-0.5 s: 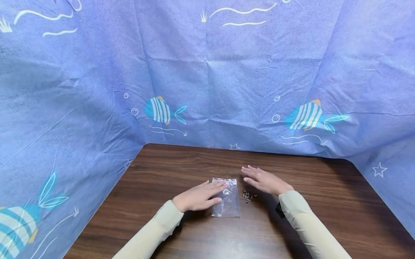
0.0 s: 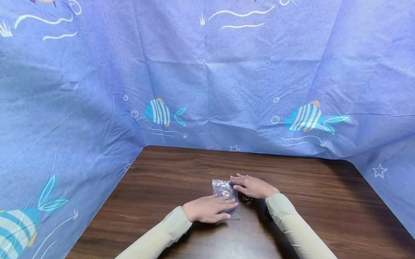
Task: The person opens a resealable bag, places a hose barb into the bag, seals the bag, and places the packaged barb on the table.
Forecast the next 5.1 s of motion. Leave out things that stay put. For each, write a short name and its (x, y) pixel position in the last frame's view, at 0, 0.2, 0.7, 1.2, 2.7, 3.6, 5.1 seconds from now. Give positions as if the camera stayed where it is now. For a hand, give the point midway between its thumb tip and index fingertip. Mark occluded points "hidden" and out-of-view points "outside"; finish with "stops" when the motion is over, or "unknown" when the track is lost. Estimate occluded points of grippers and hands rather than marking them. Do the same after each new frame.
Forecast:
clear resealable plastic bag: (226, 197) (225, 197) (224, 197) (222, 192) (215, 187) (216, 188) (212, 186)
left hand: (234, 212) (234, 213) (232, 213) (225, 210) (214, 196) (227, 185) (226, 190)
right hand: (233, 184) (232, 187) (234, 190) (236, 193) (230, 204) (235, 186) (225, 186)

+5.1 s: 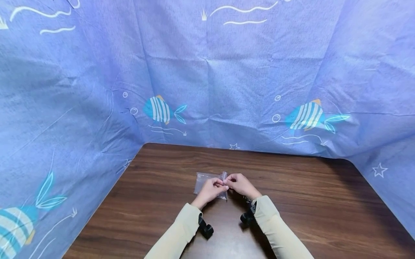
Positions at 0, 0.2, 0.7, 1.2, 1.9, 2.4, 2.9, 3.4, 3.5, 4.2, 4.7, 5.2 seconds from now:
left hand: (226, 189) (226, 189) (224, 189) (224, 188) (223, 188) (223, 188) (223, 188) (223, 187) (222, 187) (221, 186) (218, 186) (216, 187)

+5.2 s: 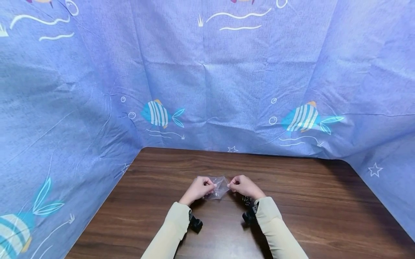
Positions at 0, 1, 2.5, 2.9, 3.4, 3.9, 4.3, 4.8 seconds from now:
left hand: (215, 190) (211, 190) (226, 189) stops
right hand: (231, 190) (236, 191) (236, 191) (245, 193) (253, 199) stops

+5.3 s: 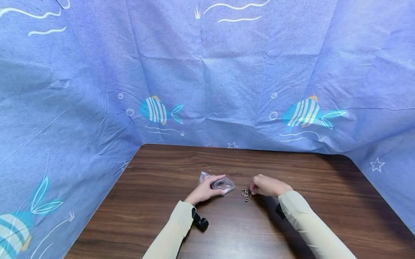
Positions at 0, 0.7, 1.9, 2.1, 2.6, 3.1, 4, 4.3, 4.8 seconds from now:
small metal hose barb: (251, 192) (239, 183) (229, 182) hidden hidden hidden hidden hidden hidden
small metal hose barb: hidden hidden hidden hidden hidden hidden (249, 196) (249, 196) (243, 187)
right hand: (253, 195) (241, 185) (231, 185) (235, 186) (247, 192) (253, 198) (252, 199) (252, 199) (246, 191)

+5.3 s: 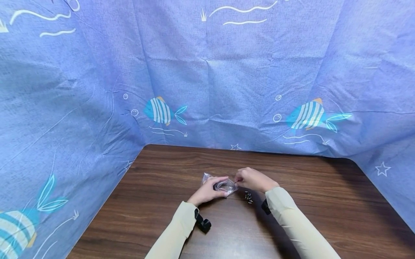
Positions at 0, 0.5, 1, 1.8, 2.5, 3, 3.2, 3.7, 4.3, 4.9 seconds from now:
small metal hose barb: hidden hidden hidden hidden (245, 191) (245, 191) (245, 189) (240, 184) (230, 181) hidden
right hand: (237, 186) (231, 184) (235, 185) (246, 192) (250, 193) (251, 192) (251, 190) (244, 186) (234, 184) (234, 186)

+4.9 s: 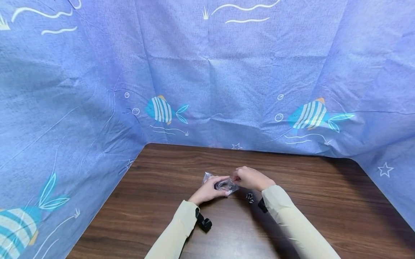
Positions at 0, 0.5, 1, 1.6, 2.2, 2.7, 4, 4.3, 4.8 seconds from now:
small metal hose barb: hidden hidden hidden (248, 192) (248, 192) (245, 186) (234, 180) (231, 181) hidden
right hand: (235, 185) (244, 190) (250, 195) (250, 195) (253, 193) (250, 188) (238, 183) stops

